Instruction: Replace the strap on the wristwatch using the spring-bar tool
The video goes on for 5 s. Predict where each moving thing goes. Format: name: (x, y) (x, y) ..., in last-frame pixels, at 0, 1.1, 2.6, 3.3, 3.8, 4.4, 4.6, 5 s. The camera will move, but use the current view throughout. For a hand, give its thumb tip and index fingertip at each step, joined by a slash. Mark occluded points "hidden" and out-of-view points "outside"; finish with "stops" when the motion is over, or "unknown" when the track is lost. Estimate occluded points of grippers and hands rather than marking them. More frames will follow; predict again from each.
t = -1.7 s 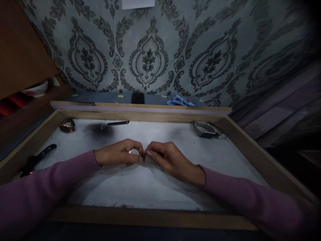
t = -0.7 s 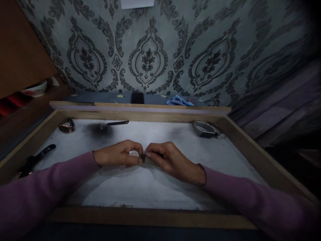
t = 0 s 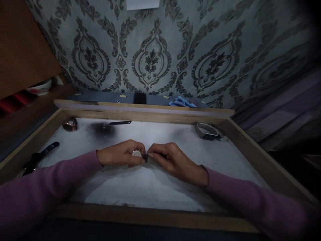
wristwatch with brown strap: (137, 155) (137, 155) (138, 153) (137, 154) (138, 154) (138, 155) (138, 155) (136, 147)
left hand: (146, 163)/(145, 162) (140, 167)/(139, 163) (145, 164)/(140, 160) (144, 166)/(140, 162) (144, 165)/(139, 162) (144, 165)/(140, 162) (144, 164)/(140, 162) (148, 159)/(140, 155)

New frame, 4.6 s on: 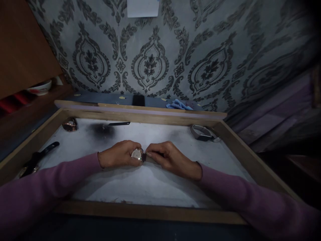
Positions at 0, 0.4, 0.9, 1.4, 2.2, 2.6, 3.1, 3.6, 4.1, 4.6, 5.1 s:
wristwatch with brown strap: (137, 155) (135, 147) (135, 148) (136, 143) (136, 143) (138, 144) (138, 145) (138, 149) (137, 152) stops
thin metal spring-bar tool: (147, 153) (145, 156) (147, 150) (146, 151) (147, 150) (154, 152) (155, 147) (153, 147) (151, 151) stops
left hand: (142, 163)/(138, 161) (146, 158)/(138, 155) (144, 158)/(138, 155) (146, 152)/(140, 149) (144, 154)/(139, 148) (147, 155)/(142, 149) (147, 148)/(139, 153) (146, 156)/(139, 156) (139, 161)/(139, 158) stops
right hand: (146, 154)/(148, 162) (145, 159)/(148, 167) (148, 150)/(147, 157) (148, 151)/(145, 156) (146, 150)/(145, 154) (145, 157)/(148, 161) (146, 151)/(149, 154) (148, 150)/(149, 155) (146, 154)/(148, 158) stops

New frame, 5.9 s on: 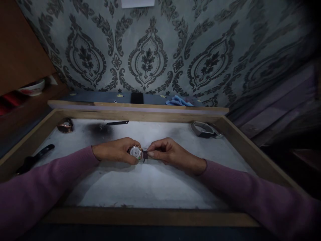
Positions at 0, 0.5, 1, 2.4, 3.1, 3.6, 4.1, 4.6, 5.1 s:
right hand: (145, 154)/(146, 156) (146, 154)/(147, 157) (145, 156)/(146, 158) (146, 150)/(146, 152) (146, 150)/(143, 148) (146, 151)/(143, 149) (147, 152)/(143, 151) (148, 155)/(143, 155) (147, 154)/(143, 152)

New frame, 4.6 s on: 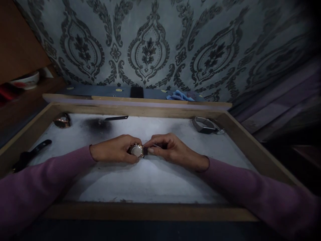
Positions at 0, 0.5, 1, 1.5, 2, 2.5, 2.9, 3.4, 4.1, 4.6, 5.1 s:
thin metal spring-bar tool: (156, 146) (157, 145) (158, 145) (157, 147) (156, 146) (155, 135) (151, 140) (149, 149) (148, 146) stops
left hand: (139, 161)/(138, 158) (143, 160)/(139, 158) (143, 160)/(138, 158) (146, 156)/(142, 159) (142, 155)/(140, 158) stops
right hand: (148, 150)/(143, 151) (147, 150)/(143, 148) (146, 150)/(146, 146) (144, 153)/(149, 149) (149, 141)/(149, 141) (154, 136)/(153, 135) (151, 138)/(151, 146) (150, 150)/(149, 154) (148, 144)/(154, 153) (146, 144)/(151, 155) (145, 144)/(150, 155)

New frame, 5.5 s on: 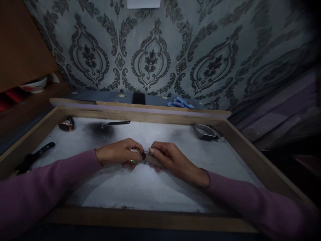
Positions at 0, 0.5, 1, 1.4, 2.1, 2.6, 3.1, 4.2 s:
left hand: (142, 160)/(141, 165) (143, 161)/(141, 165) (144, 161)/(143, 166) (144, 161)/(144, 165) (143, 162)/(142, 166) (143, 163)/(142, 168) (142, 164)/(143, 168) (145, 168)/(140, 164)

